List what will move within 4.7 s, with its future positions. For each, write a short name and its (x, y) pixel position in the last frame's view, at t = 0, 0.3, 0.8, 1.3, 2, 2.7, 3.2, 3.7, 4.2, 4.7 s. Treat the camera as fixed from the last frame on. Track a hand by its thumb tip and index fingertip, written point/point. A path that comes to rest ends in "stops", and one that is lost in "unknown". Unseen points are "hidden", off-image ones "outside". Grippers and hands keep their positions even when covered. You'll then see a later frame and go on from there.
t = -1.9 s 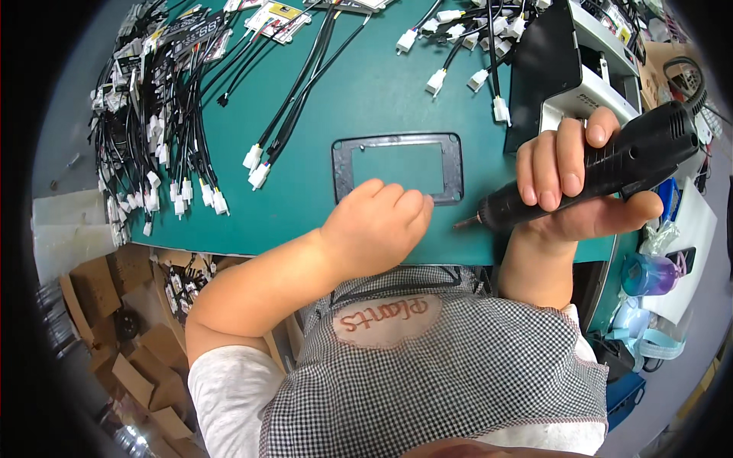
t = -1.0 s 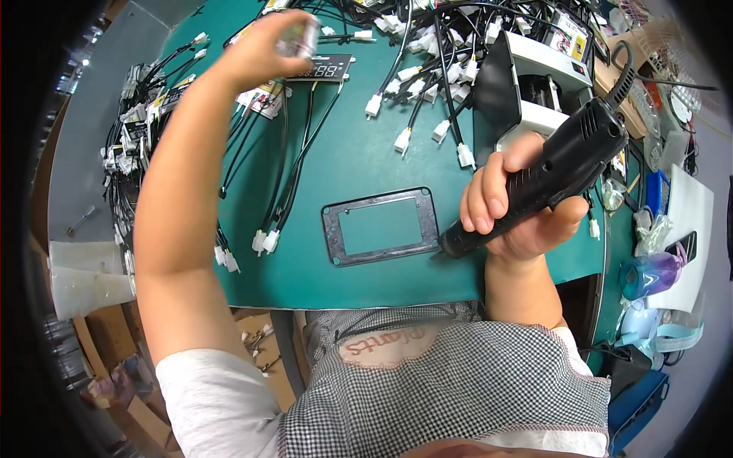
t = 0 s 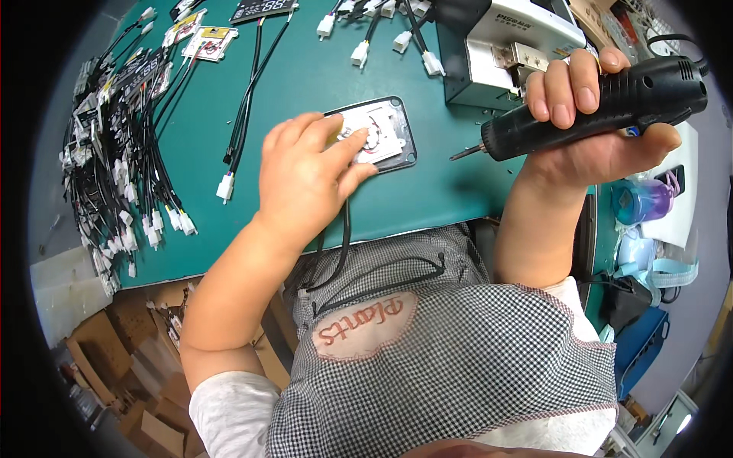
black electric screwdriver: (596, 109) (605, 107) (662, 115) (624, 82) (532, 66) (661, 105) (616, 104) (540, 106) (579, 101) (640, 86)
black plastic bezel frame: (361, 140) (363, 141) (391, 153) stops
display module with cables: (364, 135) (360, 138) (394, 151) (390, 152) (386, 152) stops
left hand: (359, 169)/(362, 135) (347, 169)/(357, 135) (369, 182)/(381, 149) (368, 183)/(379, 149) (374, 185)/(388, 150) (371, 184)/(383, 150) (369, 183)/(382, 149) (377, 181)/(388, 149) (374, 186)/(387, 151) (370, 186)/(383, 151)
right hand: (678, 173)/(612, 61) (690, 180)/(630, 62) (712, 197)/(682, 87) (718, 134)/(638, 36) (485, 138)/(455, 34) (713, 179)/(668, 74) (698, 191)/(619, 66) (566, 204)/(481, 76) (615, 145)/(530, 58) unknown

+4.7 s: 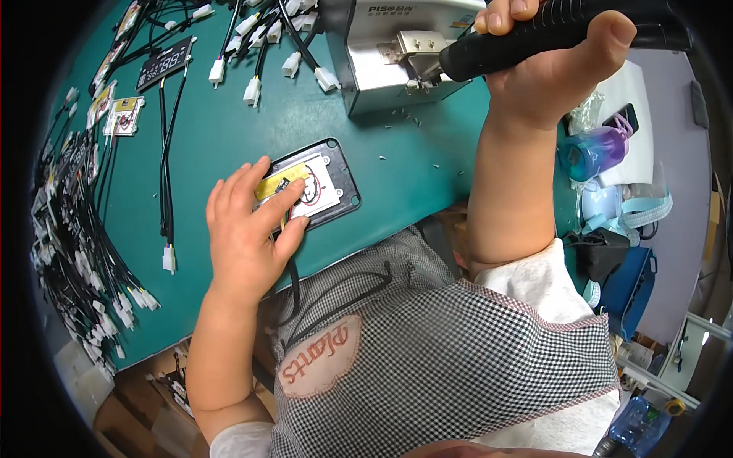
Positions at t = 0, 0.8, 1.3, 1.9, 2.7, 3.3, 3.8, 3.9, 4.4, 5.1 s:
black electric screwdriver: (550, 32) (240, 211) (195, 243) (286, 156) (337, 102) (271, 113) (278, 96) stops
black plastic bezel frame: (307, 187) (302, 182) (309, 188) (304, 165) (246, 21) outside stops
display module with cables: (300, 189) (289, 180) (295, 176) (304, 171) (244, 23) outside stops
display module with cables: (165, 63) (165, 63) (165, 63) (165, 63) (167, 66) (169, 69) (206, 40) stops
bunch of wired display modules: hidden hidden hidden hidden hidden (68, 178) (68, 178) (68, 178) (76, 173) (104, 128)
left hand: (293, 222)/(293, 186) (264, 229)/(248, 181) (270, 232)/(252, 181) (271, 230)/(262, 191) unknown
right hand: (671, 58)/outside (430, 278)/(171, 164) (264, 341)/(176, 218) (342, 164)/(267, 107) (414, 84)/(309, 74) (275, 188)/(241, 130) (285, 128)/(263, 108) (289, 129)/(266, 108) (290, 131)/(267, 117) (292, 105)/(273, 109)

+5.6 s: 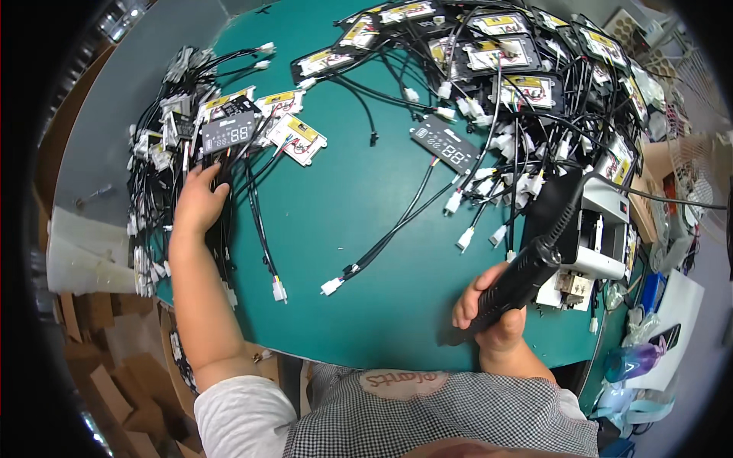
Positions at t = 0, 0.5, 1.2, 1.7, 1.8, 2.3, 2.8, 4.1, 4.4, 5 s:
black electric screwdriver: (512, 289) (509, 287) (520, 296) (523, 297) (523, 291) (523, 292) (524, 294) (527, 292) (536, 295) (567, 304)
black plastic bezel frame: hidden hidden hidden hidden hidden hidden hidden (366, 14) (390, 225) (436, 337)
left hand: (221, 185)/(213, 166) (431, 88)/(403, 55) outside/(524, 7) outside outside (411, 53)/(415, 44) (392, 52)/(395, 41) outside (318, 164)/(326, 166) (389, 334)/(396, 312)
right hand: (515, 322)/(481, 280) (514, 321)/(474, 280) (517, 337)/(471, 304) (520, 336)/(473, 314) (520, 325)/(477, 310) (515, 333)/(482, 290) (521, 334)/(488, 288) (535, 326)/(492, 281) (556, 316)/(511, 273) (619, 318)/(578, 280)

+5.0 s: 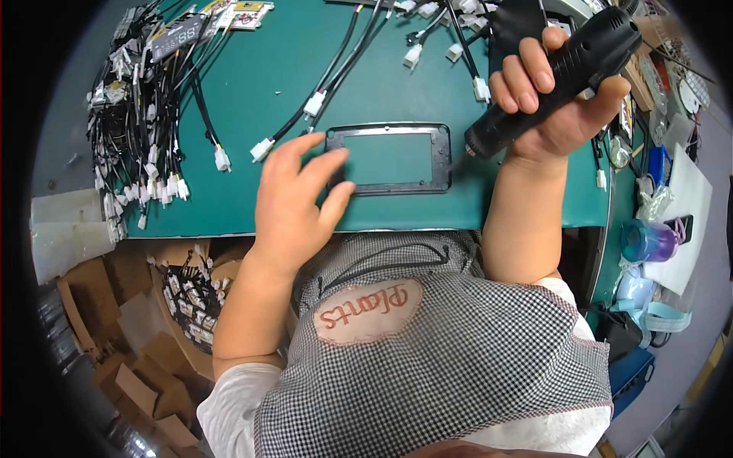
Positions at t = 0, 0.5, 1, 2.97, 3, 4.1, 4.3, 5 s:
black electric screwdriver: (555, 82) (562, 81) (550, 76) (621, 139) (621, 142) (673, 180) (673, 170) (615, 122)
display module with cables: outside outside outside (344, 146) (360, 150) (419, 151) stops
black plastic bezel frame: (387, 159) (385, 133) (376, 140) (408, 149) (408, 149) (427, 153) stops
left hand: (340, 186)/(339, 151) (373, 189)/(369, 155) (372, 200)/(377, 183) (312, 185)/(285, 97) (343, 185)/(318, 110) (386, 178)/(400, 145) (391, 179)/(406, 147) (391, 179)/(407, 145)
right hand: (636, 109)/(554, 35) (639, 109)/(566, 39) (627, 91)/(551, 29) (689, 196)/(636, 94) (688, 197)/(636, 97) (698, 279)/(712, 166) (695, 253)/(693, 145) (689, 204)/(620, 76)

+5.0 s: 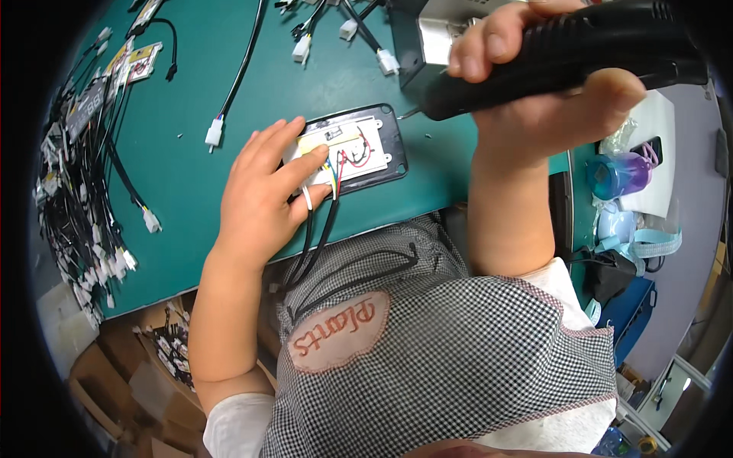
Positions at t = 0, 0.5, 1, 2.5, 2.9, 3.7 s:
black electric screwdriver: (561, 57) (497, 46) (577, 56) (515, 107) (636, 99) (534, 108)
display module with cables: (344, 150) (343, 153) (350, 150) (342, 157) (354, 154) (332, 164)
right hand: (684, 151)/outside (497, 136)/(428, 10) (680, 110)/(569, 1) (527, 226)/(415, 74) (707, 192)/(660, 55) (670, 212)/(552, 18)

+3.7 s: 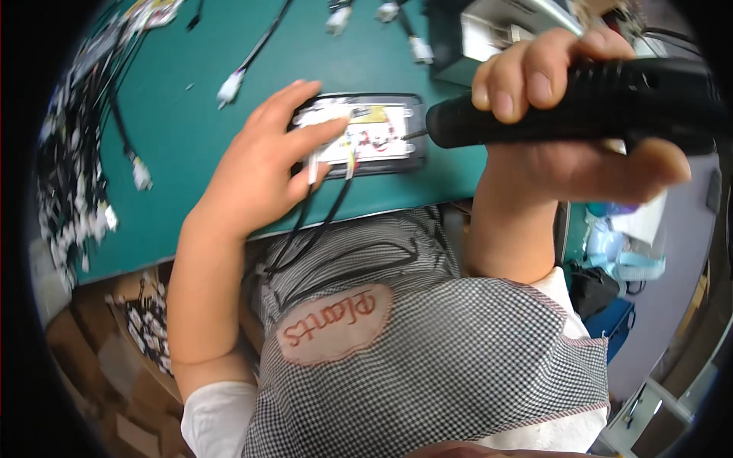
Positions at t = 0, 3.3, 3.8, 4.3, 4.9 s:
black electric screwdriver: (578, 109) (474, 38) (477, 36) (431, 16) (349, 33)
right hand: (676, 217)/(616, 40) (558, 51)/(457, 7) (562, 48)/(460, 5) (447, 15)/(397, 9) (322, 50)/outside

